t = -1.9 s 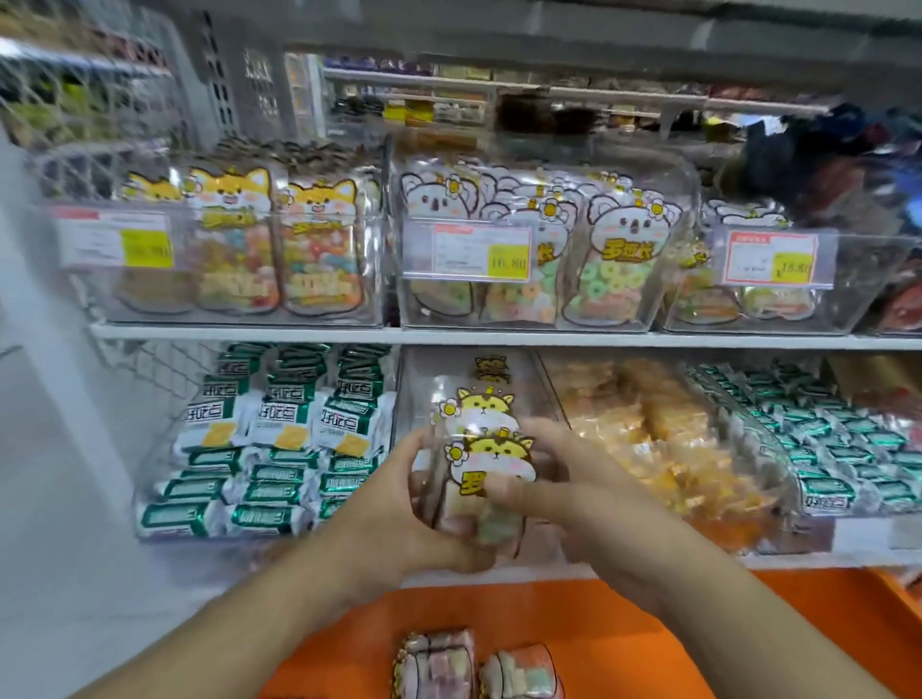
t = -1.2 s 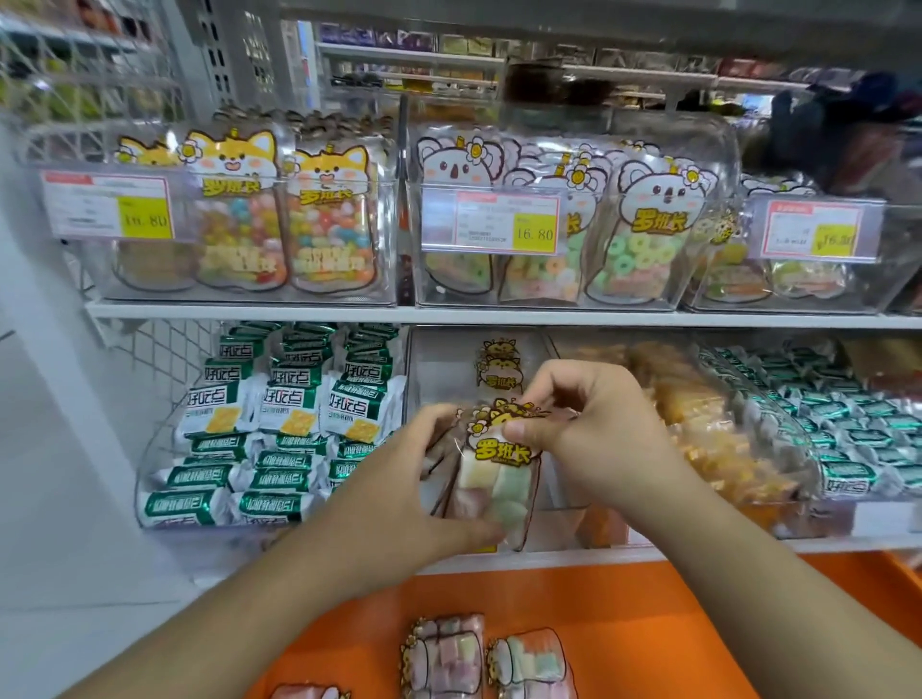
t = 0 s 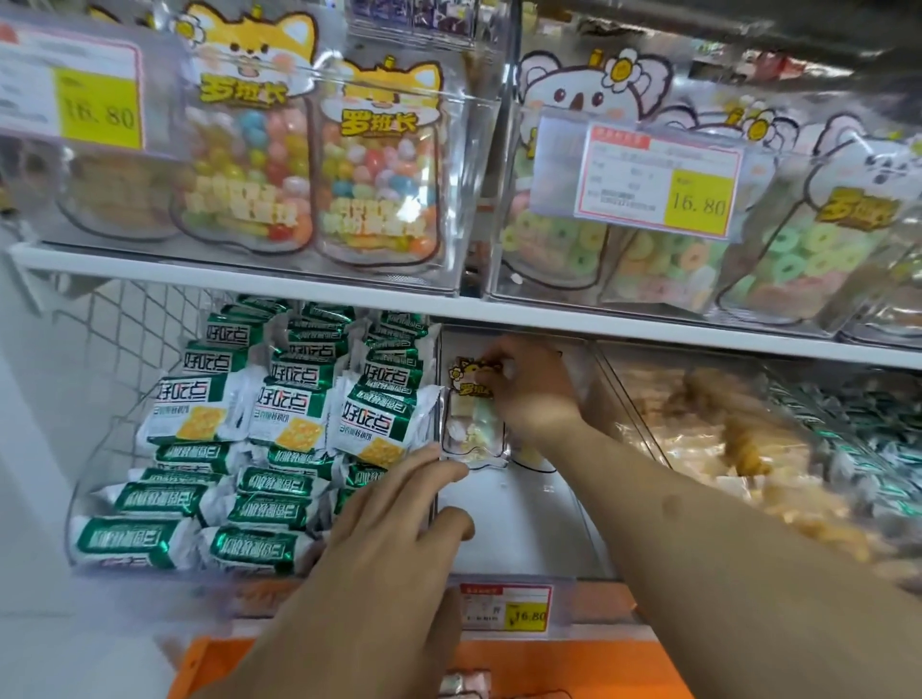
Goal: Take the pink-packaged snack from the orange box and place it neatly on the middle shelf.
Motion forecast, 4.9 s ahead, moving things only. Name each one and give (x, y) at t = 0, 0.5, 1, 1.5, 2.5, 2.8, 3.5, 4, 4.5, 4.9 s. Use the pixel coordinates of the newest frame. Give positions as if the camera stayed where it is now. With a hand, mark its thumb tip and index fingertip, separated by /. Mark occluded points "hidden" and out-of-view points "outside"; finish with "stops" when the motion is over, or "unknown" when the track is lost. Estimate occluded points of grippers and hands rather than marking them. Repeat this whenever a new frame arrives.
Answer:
left hand: (441, 628)/(465, 571) (452, 623)/(470, 568) (459, 611)/(471, 567) (455, 611)/(467, 570) (463, 595)/(465, 569) (465, 596)/(470, 567) (463, 613)/(461, 576) (470, 586)/(477, 546) outside/(512, 629) outside
right hand: (476, 372)/(480, 364) (472, 400)/(524, 367) (480, 473)/(499, 390) (478, 447)/(511, 367) (513, 462)/(548, 381) (492, 454)/(538, 393) (491, 413)/(552, 394) (494, 419)/(550, 371) (582, 593)/(599, 542) outside

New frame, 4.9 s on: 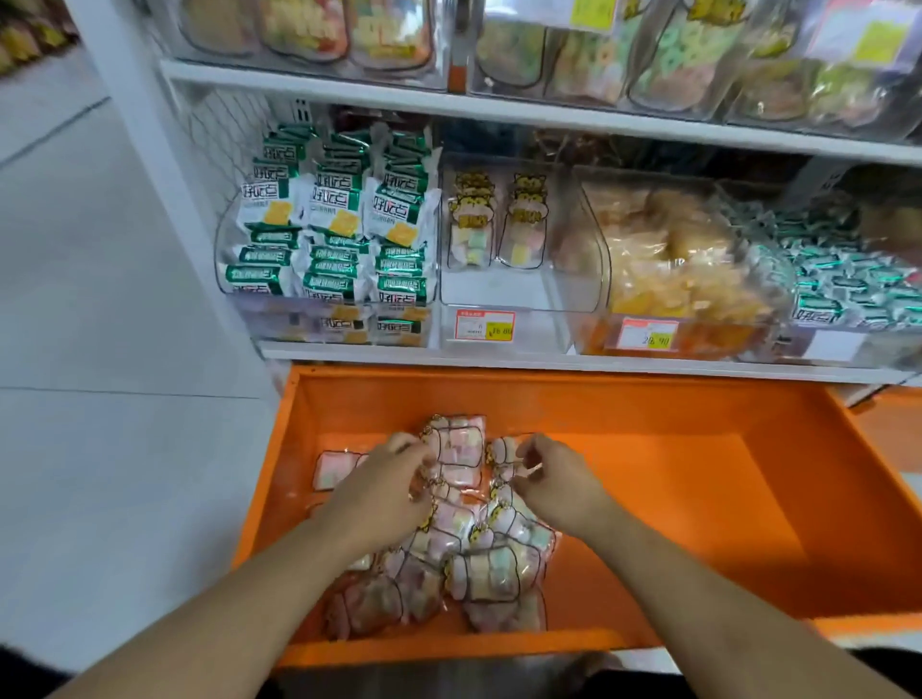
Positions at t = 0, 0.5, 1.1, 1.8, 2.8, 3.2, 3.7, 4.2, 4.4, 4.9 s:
bunch of pink marshmallow packets: hidden (440, 508) (429, 514) (468, 442) (482, 327) (458, 333) (463, 335) (495, 338) (514, 276) (532, 238)
left hand: (435, 491)/(440, 454) (415, 535)/(394, 474) (419, 538)/(395, 499) (442, 442)/(436, 445) (472, 349)/(438, 316) (458, 336)/(456, 307) (475, 361)/(483, 332) (505, 331)/(517, 291) (483, 296)/(460, 243) (440, 374)/(462, 314)
right hand: (514, 476)/(519, 463) (450, 526)/(459, 478) (449, 531)/(456, 510) (491, 469)/(488, 448) (505, 369)/(482, 349) (453, 369)/(474, 300) (455, 393)/(492, 325) (513, 317)/(527, 294) (535, 253)/(553, 247) (538, 212)/(546, 203)

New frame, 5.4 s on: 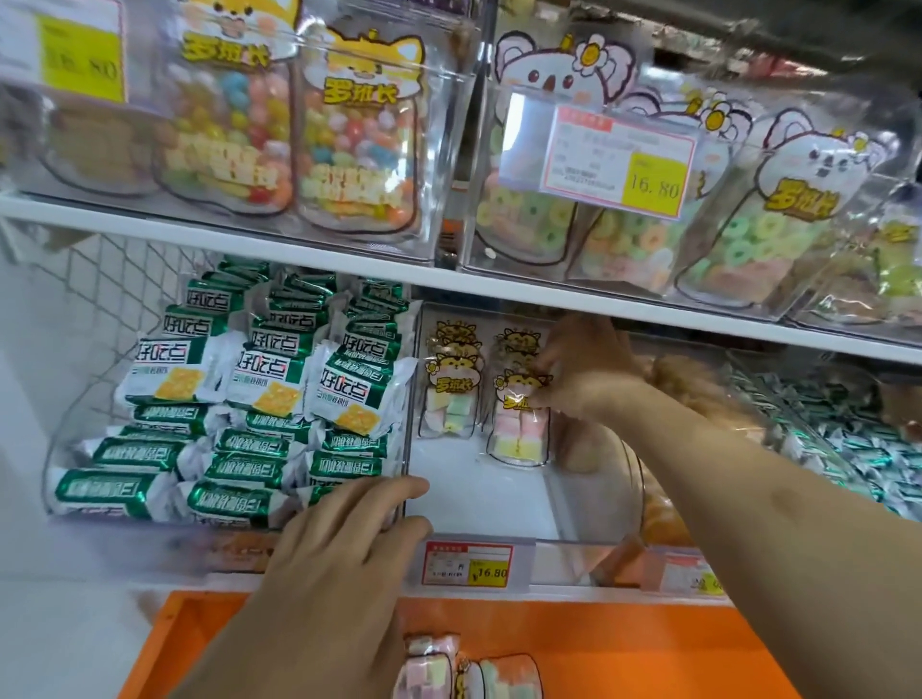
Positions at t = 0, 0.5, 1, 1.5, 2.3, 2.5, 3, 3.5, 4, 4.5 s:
green and yellow marshmallow packet: outside outside outside outside outside outside outside outside outside (354, 653)
left hand: (384, 641)/(428, 553) (377, 656)/(427, 555) (423, 614)/(456, 530) outside outside outside outside outside outside (341, 621)/(379, 602)
right hand: (523, 398)/(534, 370) (529, 401)/(541, 356) (541, 445)/(552, 394) outside outside outside outside outside outside (490, 649)/(513, 681)

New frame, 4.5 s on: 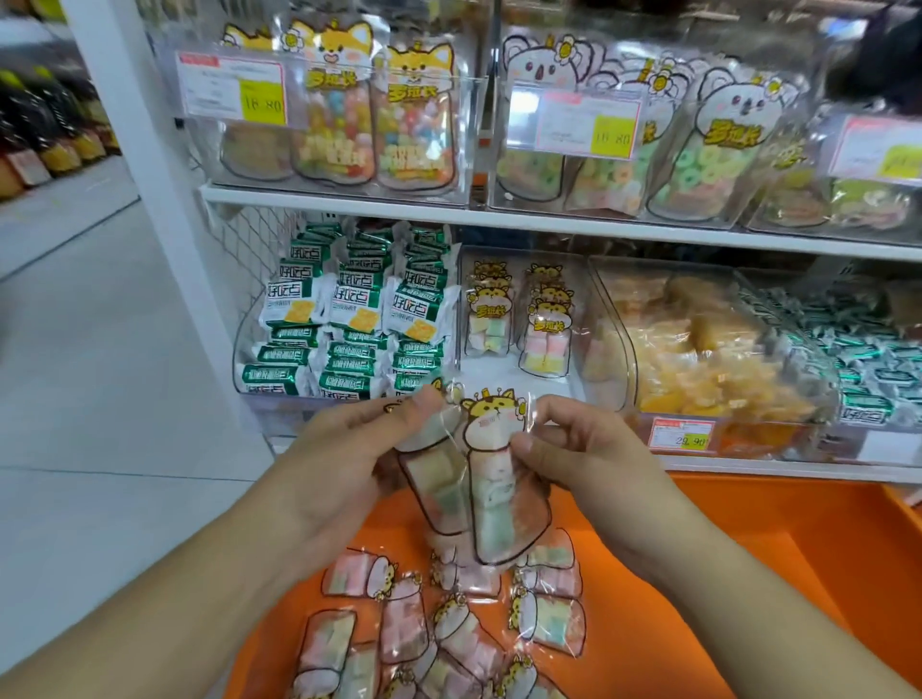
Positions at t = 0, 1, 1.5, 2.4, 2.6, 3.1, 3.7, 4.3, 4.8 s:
green and yellow marshmallow packet: (434, 468) (437, 475) (477, 500) (493, 487) (506, 444) (507, 334) (491, 342) stops
pink and green marshmallow packet: (503, 478) (551, 456) (514, 540) hidden hidden hidden hidden hidden hidden
left hand: (432, 401)/(450, 410) (462, 420)/(460, 421) (463, 413)/(512, 440) (500, 504)/(504, 431) (520, 449)/(508, 386) (447, 505)/(467, 409) (434, 499)/(472, 421) (439, 487)/(473, 421) (437, 492)/(474, 419)
right hand: (517, 440)/(531, 455) (578, 426)/(591, 432) (485, 463)/(491, 476) (533, 454)/(535, 429) (546, 405)/(555, 399) (536, 305)/(539, 299) (505, 309)/(505, 284) (492, 359)/(501, 297) (494, 347)/(503, 280)

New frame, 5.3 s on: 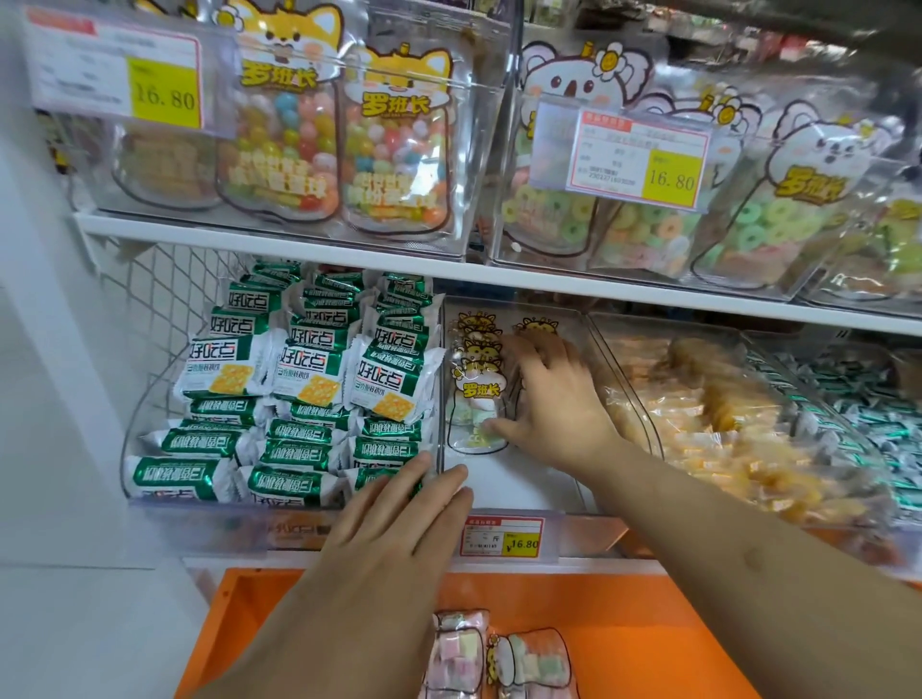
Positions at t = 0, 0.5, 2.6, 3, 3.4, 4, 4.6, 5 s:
bunch of pink marshmallow packets: (457, 656) (457, 656) outside (471, 682) outside (589, 447) (547, 436) (548, 432)
left hand: (396, 679)/(461, 524) outside/(506, 572) outside outside outside (605, 464)/(579, 410) (556, 443)/(529, 408) (540, 433)/(519, 391)
right hand: (486, 426)/(504, 340) (552, 619)/(571, 533) outside outside/(577, 627) outside/(562, 627) (713, 438)/(709, 425) (704, 491)/(676, 462) (694, 495)/(660, 463)

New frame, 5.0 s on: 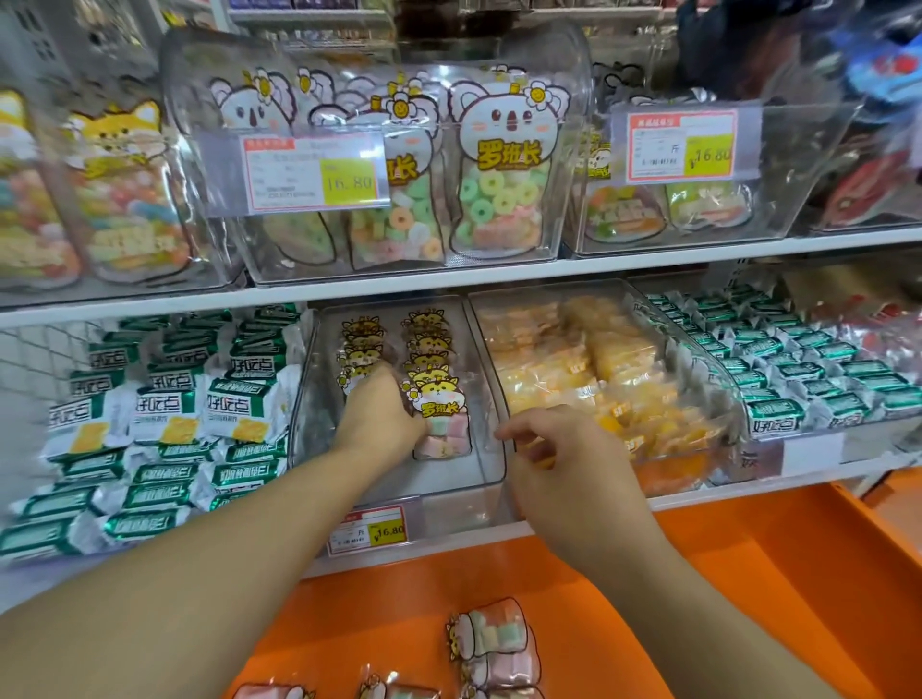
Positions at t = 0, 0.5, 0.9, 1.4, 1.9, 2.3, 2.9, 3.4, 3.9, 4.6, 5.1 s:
pink marshmallow packet: outside outside outside outside outside outside (306, 691) (203, 692) (239, 625) (299, 475) hidden
pastel marshmallow packet: (488, 630) (488, 630) (488, 630) (488, 630) (472, 633) (465, 687) (411, 664) (284, 662) (278, 604) (342, 460) (359, 431)
left hand: (423, 421)/(399, 385) (422, 415)/(394, 369) (429, 452)/(410, 403) outside outside outside outside/(303, 610) outside/(266, 609) (292, 657)/(257, 560) (328, 508)/(293, 422) (296, 557)/(304, 458)
right hand: (526, 453)/(494, 430) (532, 451)/(502, 432) (521, 467)/(491, 454) outside/(466, 694) (470, 698)/(475, 605) (479, 696)/(463, 664) outside/(391, 665) (280, 654)/(352, 671) (262, 613)/(353, 584) (361, 456)/(356, 405) (371, 424)/(365, 392)

